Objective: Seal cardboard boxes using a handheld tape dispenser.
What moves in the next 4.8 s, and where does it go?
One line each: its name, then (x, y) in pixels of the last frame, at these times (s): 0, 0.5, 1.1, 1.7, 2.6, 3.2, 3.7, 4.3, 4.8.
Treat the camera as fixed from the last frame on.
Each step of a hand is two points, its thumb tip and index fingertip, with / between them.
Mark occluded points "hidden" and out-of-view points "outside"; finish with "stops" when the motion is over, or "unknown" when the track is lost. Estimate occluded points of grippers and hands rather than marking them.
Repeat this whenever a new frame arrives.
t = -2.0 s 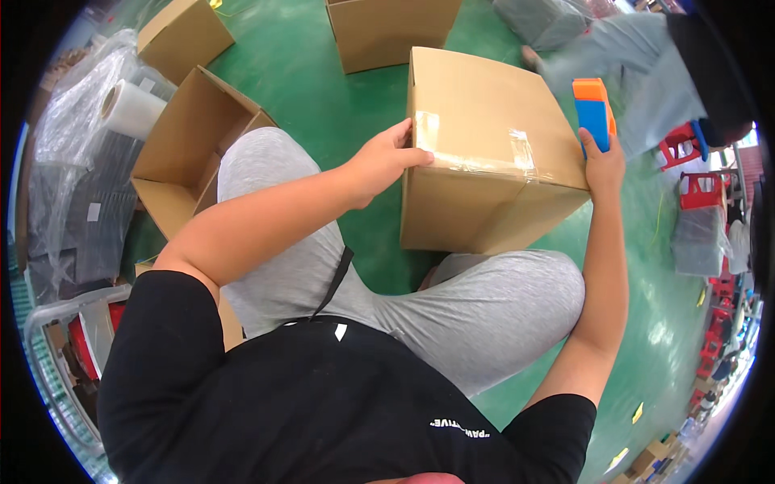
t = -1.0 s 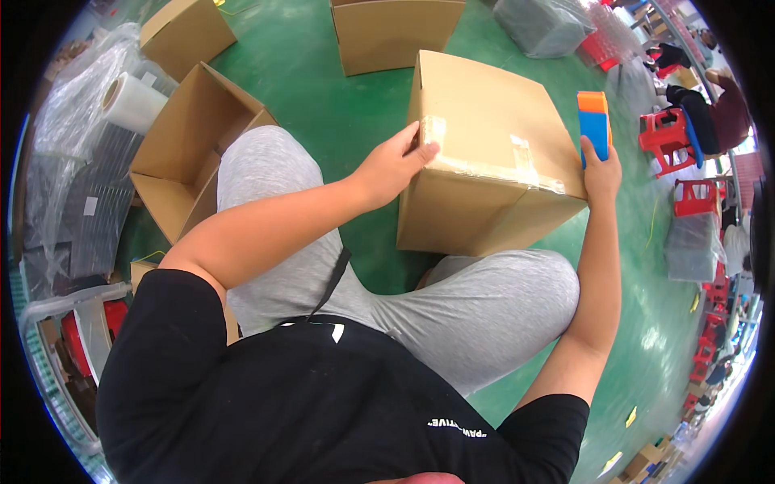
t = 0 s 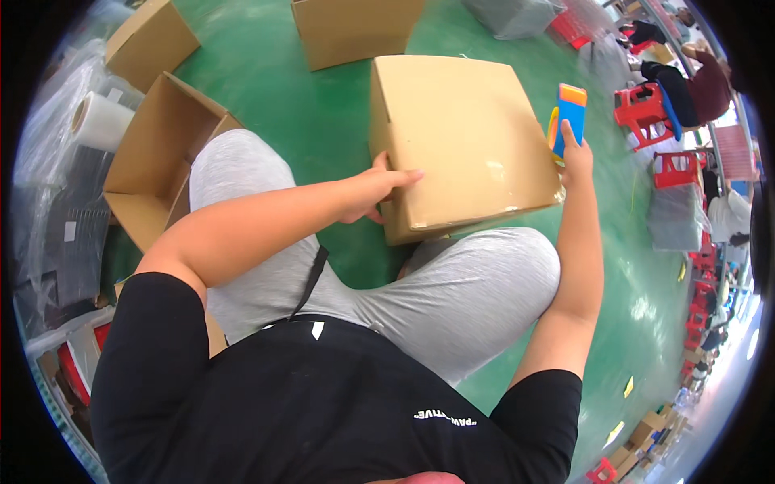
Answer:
blue and orange tape dispenser: (568, 120) (586, 123) (410, 122) (162, 191) (376, 50) (370, 32) (486, 48) (461, 48) (454, 44)
cardboard box with taped bottom: (463, 145) (474, 123) outside (144, 115) hidden hidden (98, 169) stops
left hand: (426, 175)/(391, 158) (423, 190)/(396, 135) (201, 160)/(128, 74) (96, 222)/(98, 213) (442, 196)/(453, 195) (370, 240)/(383, 238) (214, 294)/(195, 272) unknown
right hand: (559, 121)/(560, 129) (584, 125)/(564, 125) outside (167, 219)/(176, 199) (375, 123)/(394, 89) (350, 97)/(377, 80) (475, 76)/(468, 69) (460, 63)/(453, 62) (467, 59)/(460, 51)

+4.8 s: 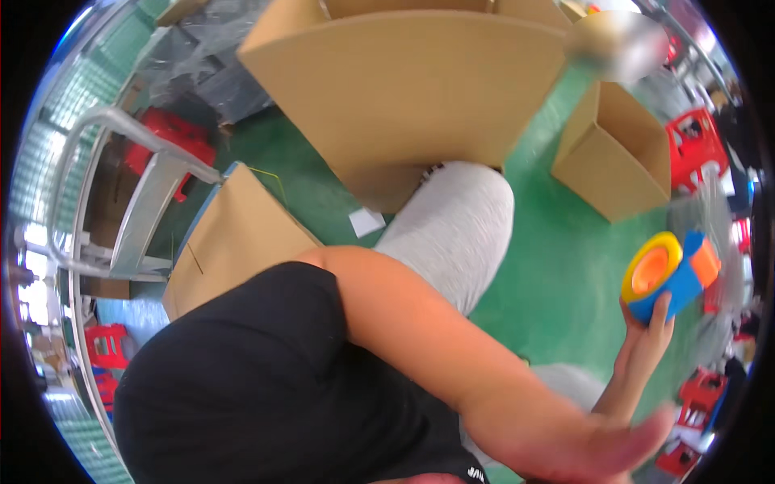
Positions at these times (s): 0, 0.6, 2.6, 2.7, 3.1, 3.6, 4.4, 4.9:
blue and orange tape dispenser: (668, 278) (663, 275) (694, 399) outside hidden (627, 464) (628, 470) (631, 462)
folding cardboard box: (236, 242) (243, 254) hidden hidden (675, 375) (626, 361) (606, 361) (618, 358)
open cardboard box: (614, 152) (614, 152) (614, 152) (614, 152) (614, 152) (614, 152) (604, 122) (552, 61)
left hand: (589, 471)/outside (298, 301)/(274, 262) unknown
right hand: (669, 298)/(664, 283) (665, 292)/(656, 279) (702, 389)/(697, 382) unknown

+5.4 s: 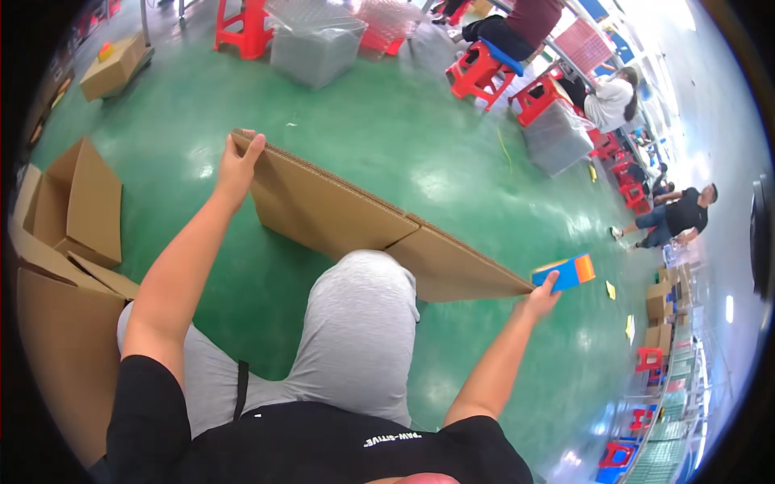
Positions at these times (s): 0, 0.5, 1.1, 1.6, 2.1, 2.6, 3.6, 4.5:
blue and orange tape dispenser: (563, 273) (520, 172) (293, 157) (145, 233) (176, 207) (227, 221) (269, 185) (247, 260)
folding cardboard box: (381, 230) (316, 179) (212, 220) (180, 224) (211, 237) (212, 256) (216, 269) (228, 248)
left hand: (260, 135)/(252, 133) (160, 115)/(159, 110) (101, 199)/(98, 189) (117, 206)/(118, 199) (101, 249)/(104, 245) (183, 321)/(155, 286) (192, 266)/(168, 278) (217, 198)/(207, 176)
right hand: (560, 269)/(565, 272) (521, 181)/(506, 169) (312, 182)/(323, 151) (193, 237)/(189, 200) (198, 226)/(208, 206) (256, 251)/(242, 212) (275, 215)/(272, 188) (296, 250)/(265, 235)

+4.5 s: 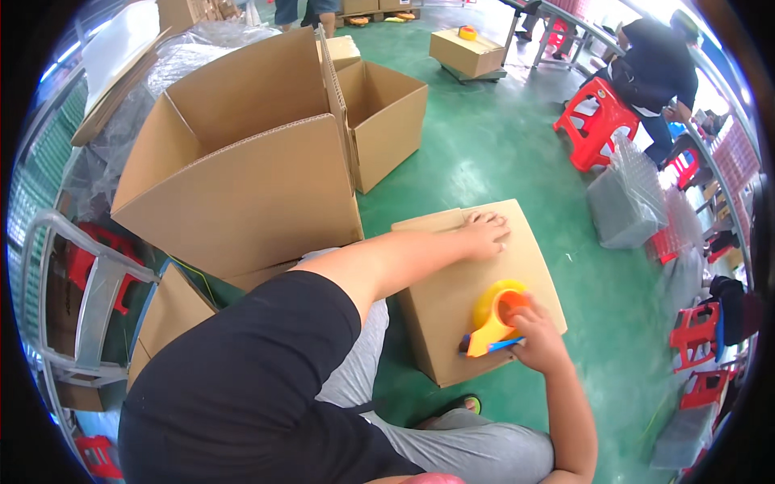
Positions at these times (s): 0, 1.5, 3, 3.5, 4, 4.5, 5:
blue and orange tape dispenser: (498, 321) (562, 346) (562, 346) (562, 346) (558, 348) (575, 319) (562, 323)
folding cardboard box: (478, 290) (518, 315) (518, 324) (511, 315) (516, 321) (513, 323) (510, 323)
left hand: (503, 254)/(508, 231) (512, 267)/(495, 248) (516, 290)/(507, 258) (505, 285)/(504, 258) (508, 283)/(505, 256) (512, 285)/(506, 258) (511, 282)/(504, 249)
right hand: (516, 346)/(515, 318) (575, 343)/(577, 349) (610, 334)/(599, 325) (595, 325)/(608, 323) (571, 374)/(574, 349) (572, 345)/(589, 314) (568, 347)/(578, 319)

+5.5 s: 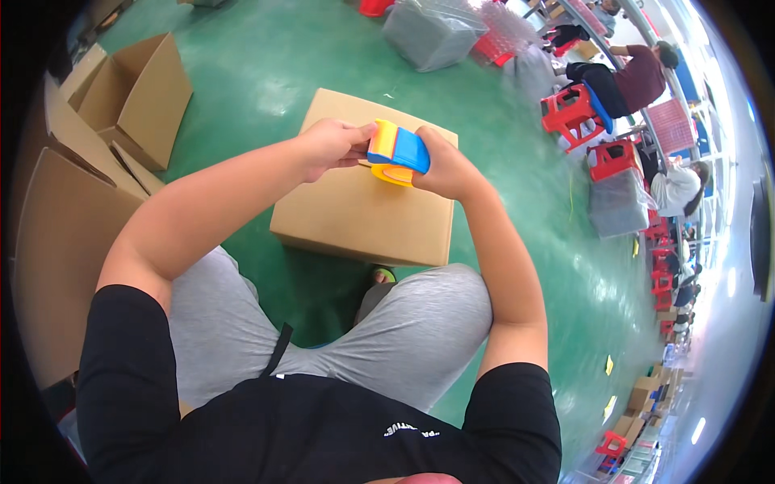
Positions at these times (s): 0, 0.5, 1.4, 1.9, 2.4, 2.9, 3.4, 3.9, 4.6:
blue and orange tape dispenser: (397, 152) (392, 148) (396, 158) (376, 157) (381, 154) (376, 154) (360, 147) (388, 150) (499, 207)
left hand: (376, 123)/(379, 142) (356, 128)/(363, 134) (274, 120)/(276, 130) (272, 134)/(275, 141) (273, 133)/(277, 140) (302, 160)/(307, 166) (377, 92)/(371, 73) (388, 137)/(374, 119) (385, 136)/(369, 117)
right hand: (409, 173)/(415, 144) (410, 178)/(412, 140) (423, 173)/(411, 133) (405, 164)/(393, 134) (411, 167)/(400, 135) (409, 166)/(397, 134) (400, 167)/(377, 134) (431, 182)/(406, 144) (525, 229)/(514, 201)

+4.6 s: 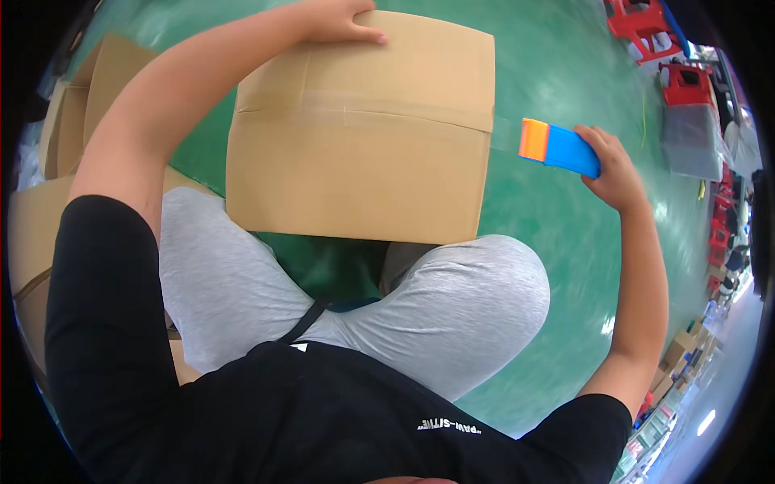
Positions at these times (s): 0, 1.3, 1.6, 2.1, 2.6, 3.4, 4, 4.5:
blue and orange tape dispenser: (558, 146) (510, 147) (497, 142) (483, 152) (581, 105) (456, 18) (346, 40) (348, 54)
folding cardboard box: (361, 127) (370, 113) (367, 114) (358, 111) (340, 84) (303, 50) (276, 39) (224, 67)
left hand: (379, 44)/(358, 21) (471, 154)/(476, 131) (475, 157)/(471, 133) (468, 155)/(438, 121) (431, 34)/(406, 30) (284, 118)/(302, 52) (294, 87)/(302, 53) (286, 52)/(296, 51)
right hand: (593, 173)/(582, 132) (524, 169)/(521, 135) (518, 157)/(514, 129) (498, 162)/(503, 148) (569, 124)/(597, 127) (474, 61)/(499, 12) (377, 73)/(384, 8) (387, 79)/(373, 16)

